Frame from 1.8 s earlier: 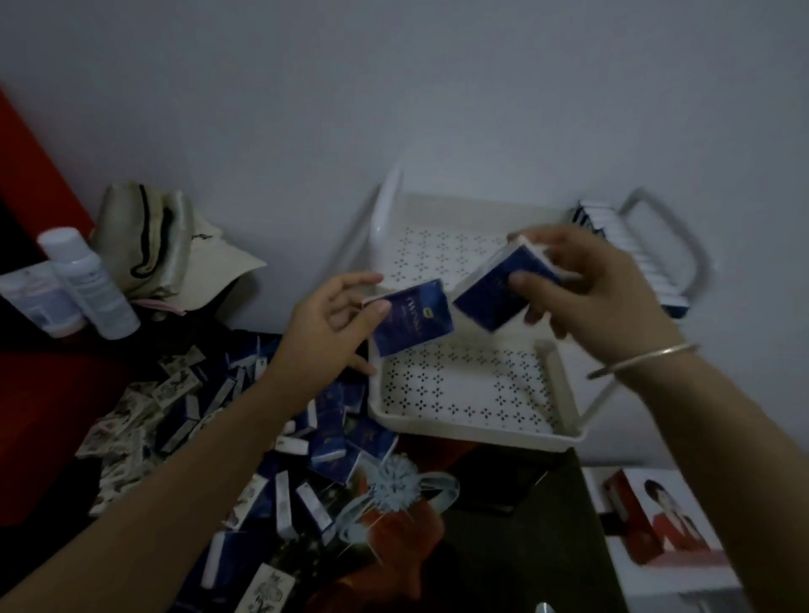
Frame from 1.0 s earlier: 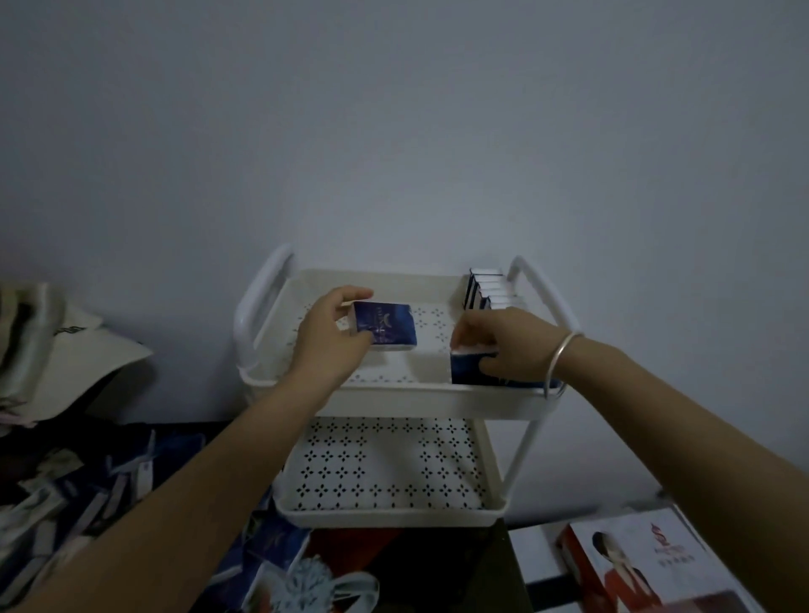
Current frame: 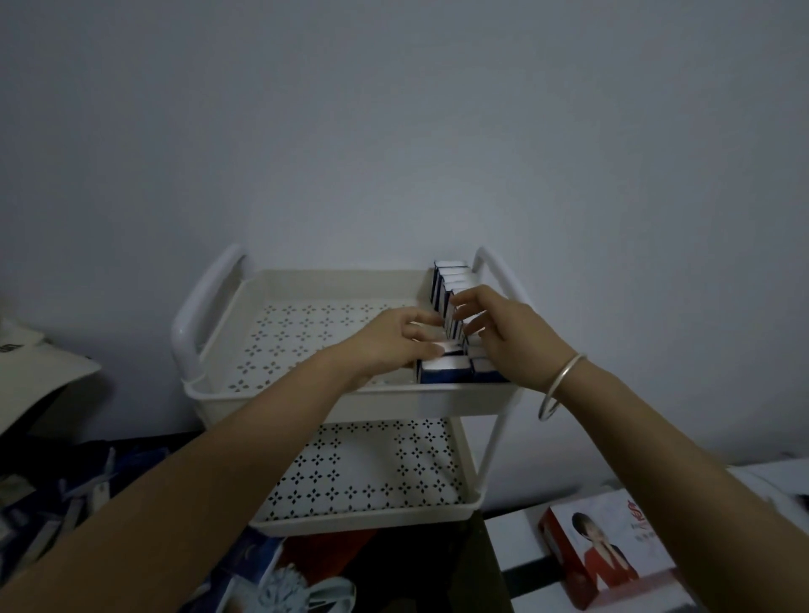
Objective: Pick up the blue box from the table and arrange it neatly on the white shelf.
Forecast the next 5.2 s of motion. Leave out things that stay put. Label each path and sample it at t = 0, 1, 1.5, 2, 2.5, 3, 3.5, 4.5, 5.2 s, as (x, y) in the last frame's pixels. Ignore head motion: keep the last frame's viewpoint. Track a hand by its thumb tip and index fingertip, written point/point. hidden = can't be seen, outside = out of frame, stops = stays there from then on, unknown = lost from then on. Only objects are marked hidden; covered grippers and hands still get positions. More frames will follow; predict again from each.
blue tissue pack: hidden hidden (261, 571) (284, 588) (267, 496) (382, 268) (437, 339) stops
blue tissue pack: hidden hidden hidden (208, 505) (214, 503) (221, 390) (351, 294) (441, 331) (439, 329)
left hand: (443, 354)/(441, 321) (122, 510)/(144, 507) (172, 571)/(197, 540) (191, 567)/(212, 509) (209, 491)/(202, 484) (221, 368)/(253, 375) (351, 267)/(368, 300) (430, 299)/(434, 341) (134, 471)/(159, 477)
right hand: (486, 322)/(452, 300) (247, 564)/(239, 549) (264, 581)/(280, 560) (283, 601)/(304, 564) (264, 495)/(284, 435) (386, 258)/(386, 222) (428, 334)/(415, 335) (477, 295)/(454, 274) (231, 565)/(212, 570)

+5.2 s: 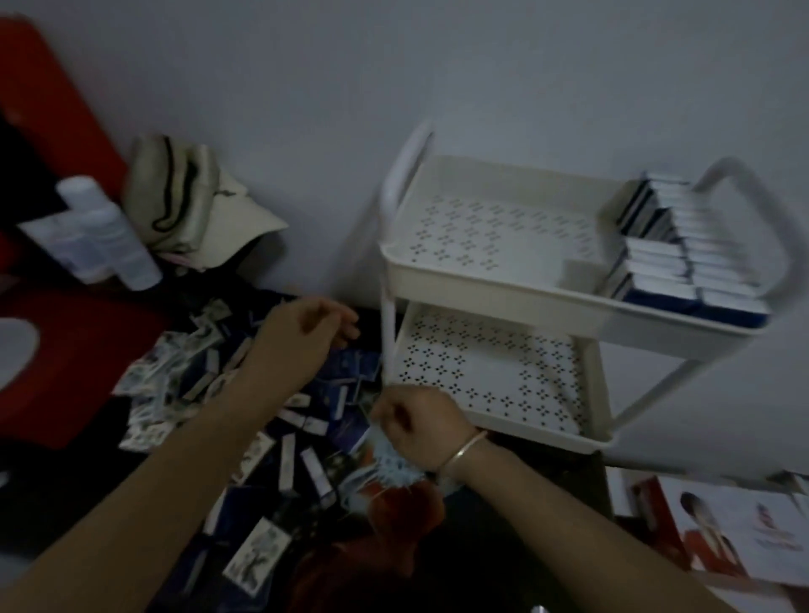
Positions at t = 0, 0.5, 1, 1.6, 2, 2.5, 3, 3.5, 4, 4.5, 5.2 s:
blue tissue pack: hidden (353, 431) (381, 412) (614, 179) (676, 184) (649, 181) (645, 234) stops
blue tissue pack: hidden hidden (320, 372) (424, 272) (527, 220) (532, 195) (544, 170) (616, 194) (643, 225) stops
left hand: (331, 312)/(353, 322) (286, 425)/(303, 403) (309, 359)/(310, 361) (405, 242)/(428, 243) (506, 213)/(501, 179) (528, 223)/(531, 184) (518, 144)/(536, 176) (608, 160)/(602, 196) (617, 170)/(602, 212) (305, 329)/(323, 340) (265, 508)/(302, 461)
right hand: (389, 413)/(373, 411) (343, 445)/(365, 419) (392, 424)/(391, 398) (642, 186)/(673, 93) (700, 181)/(713, 120) (643, 193)/(667, 142) (636, 215)/(671, 238) (660, 151)/(655, 123) (684, 166)/(670, 124) (403, 385)/(384, 391) (332, 494)/(355, 439)

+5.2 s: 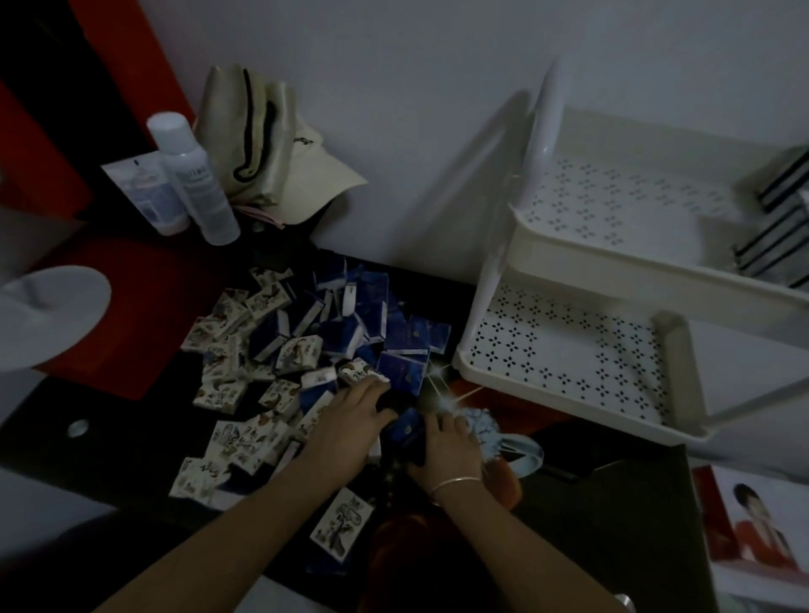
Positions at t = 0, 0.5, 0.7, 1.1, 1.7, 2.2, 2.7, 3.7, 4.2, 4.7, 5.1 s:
blue tissue pack: (406, 432) (485, 397) (537, 372) outside outside outside outside stops
blue tissue pack: hidden (407, 354) (437, 322) (596, 247) (777, 152) (743, 147) outside outside stops
blue tissue pack: hidden hidden hidden hidden hidden hidden hidden (418, 376) (403, 381) (415, 416) (453, 405)
blue tissue pack: hidden hidden hidden hidden hidden hidden hidden hidden hidden (345, 337) (389, 329)
left hand: (346, 475)/(381, 432) (393, 339)/(400, 347) (418, 304)/(431, 315) (557, 236)/(599, 226) (744, 150)/(736, 140) (717, 149)/(742, 123) outside (353, 353)/(370, 349) (329, 402)/(341, 395) (333, 375)/(341, 337) (395, 313)/(393, 309)
right hand: (407, 465)/(428, 412) (478, 404)/(471, 363) (549, 364)/(491, 337) outside/(724, 164) outside outside/(793, 185) outside (466, 419)/(454, 413) (420, 410)/(419, 390) (402, 445)/(425, 397) (471, 387)/(458, 407)

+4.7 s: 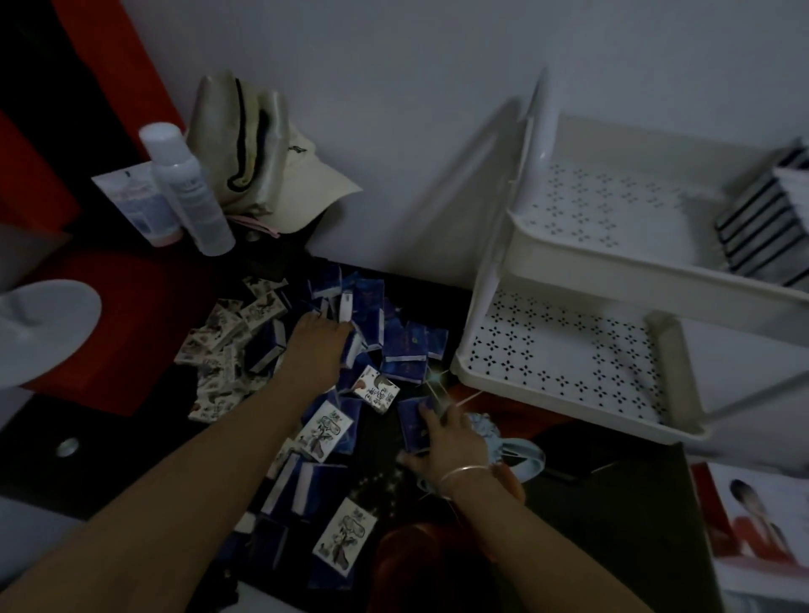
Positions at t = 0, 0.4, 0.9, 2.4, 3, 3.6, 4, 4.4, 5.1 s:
blue tissue pack: (416, 423) (456, 411) (747, 286) (804, 165) stops
blue tissue pack: (344, 345) (388, 335) (538, 268) (702, 144) (774, 159) (799, 152) stops
blue tissue pack: hidden hidden hidden hidden hidden hidden hidden (402, 339) (403, 321)
blue tissue pack: hidden hidden hidden hidden hidden hidden hidden (340, 337) (360, 300)
left hand: (332, 384)/(338, 345) (395, 320)/(393, 315) (517, 221)/(574, 265) (683, 139)/(675, 129) (746, 138)/(744, 172) (560, 185)/(580, 214) (324, 353)/(340, 358) (328, 335)/(333, 326) (360, 303)/(344, 280)
right hand: (404, 452)/(425, 403) (472, 392)/(460, 412) (749, 172)/(712, 246) outside/(789, 121) outside (683, 179)/(657, 228) (441, 382)/(432, 358) (409, 359)/(402, 323) (407, 311)/(423, 299)

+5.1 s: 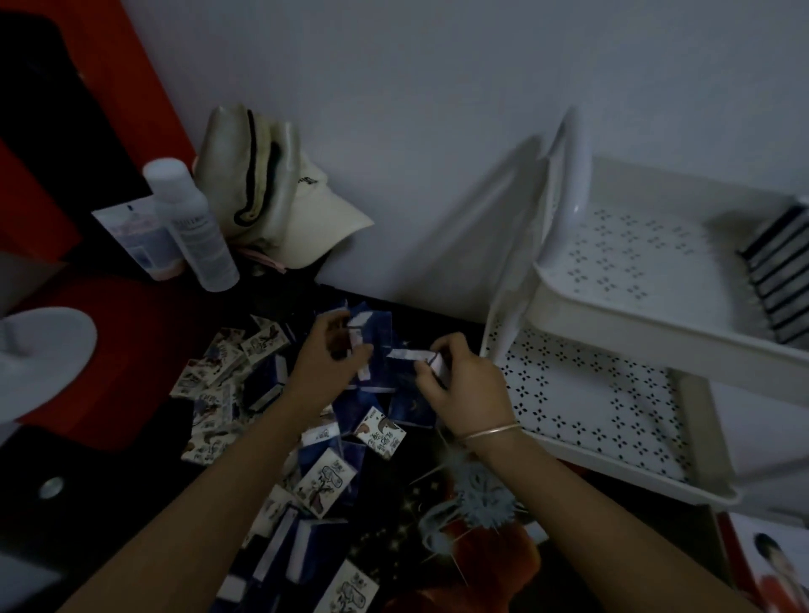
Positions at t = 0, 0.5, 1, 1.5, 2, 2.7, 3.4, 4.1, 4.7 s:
blue tissue pack: (415, 368) (612, 310) outside outside outside outside outside hidden hidden
blue tissue pack: (368, 339) (486, 289) (731, 223) (733, 174) (804, 169) (791, 186) hidden hidden hidden
white illustrated tissue pack: (346, 591) (346, 591) (346, 591) (346, 591) (346, 591) (346, 591) (346, 591) (346, 591) (383, 548)
left hand: (368, 344)/(352, 317) (468, 278)/(497, 255) (738, 215)/(735, 192) (728, 171)/(718, 155) (784, 178)/(788, 159) (764, 211)/(774, 223) (786, 206)/(807, 175) (310, 467)/(328, 465) (327, 550)/(285, 511)
right hand: (419, 357)/(436, 344) (647, 234)/(615, 267) outside outside/(807, 174) outside/(785, 189) outside/(794, 184) outside (420, 539)/(416, 521) (382, 542)/(402, 512)

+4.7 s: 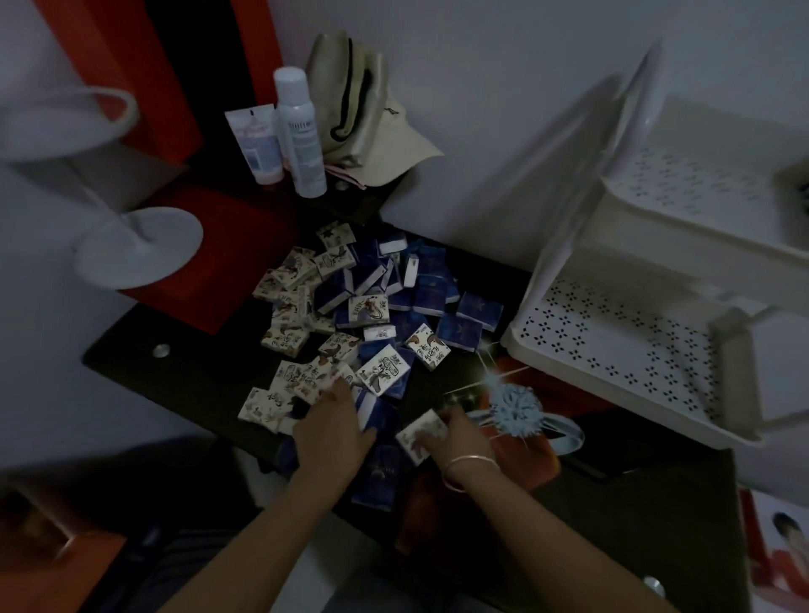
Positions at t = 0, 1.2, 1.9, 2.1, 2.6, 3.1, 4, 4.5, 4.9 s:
blue tissue pack: (364, 412) (684, 256) (789, 163) (794, 163) (791, 192) outside outside stops
white illustrated tissue pack: (422, 436) hidden hidden hidden hidden hidden hidden (476, 426) (476, 426)
white illustrated tissue pack: (383, 369) hidden hidden hidden hidden hidden (434, 405) stops
blue tissue pack: hidden hidden hidden hidden hidden hidden (391, 474) (385, 476) (429, 451)
blue tissue pack: hidden hidden hidden hidden hidden hidden hidden (365, 417) (380, 409)
left hand: (379, 423)/(346, 388) (701, 229)/(723, 222) outside outside outside/(799, 154) outside (409, 356)/(423, 363) (339, 452)/(351, 448) (366, 425)/(363, 423)
right hand: (422, 431)/(440, 414) outside outside outside outside outside (476, 440)/(453, 433) (365, 535)/(397, 481) (432, 500)/(436, 459)

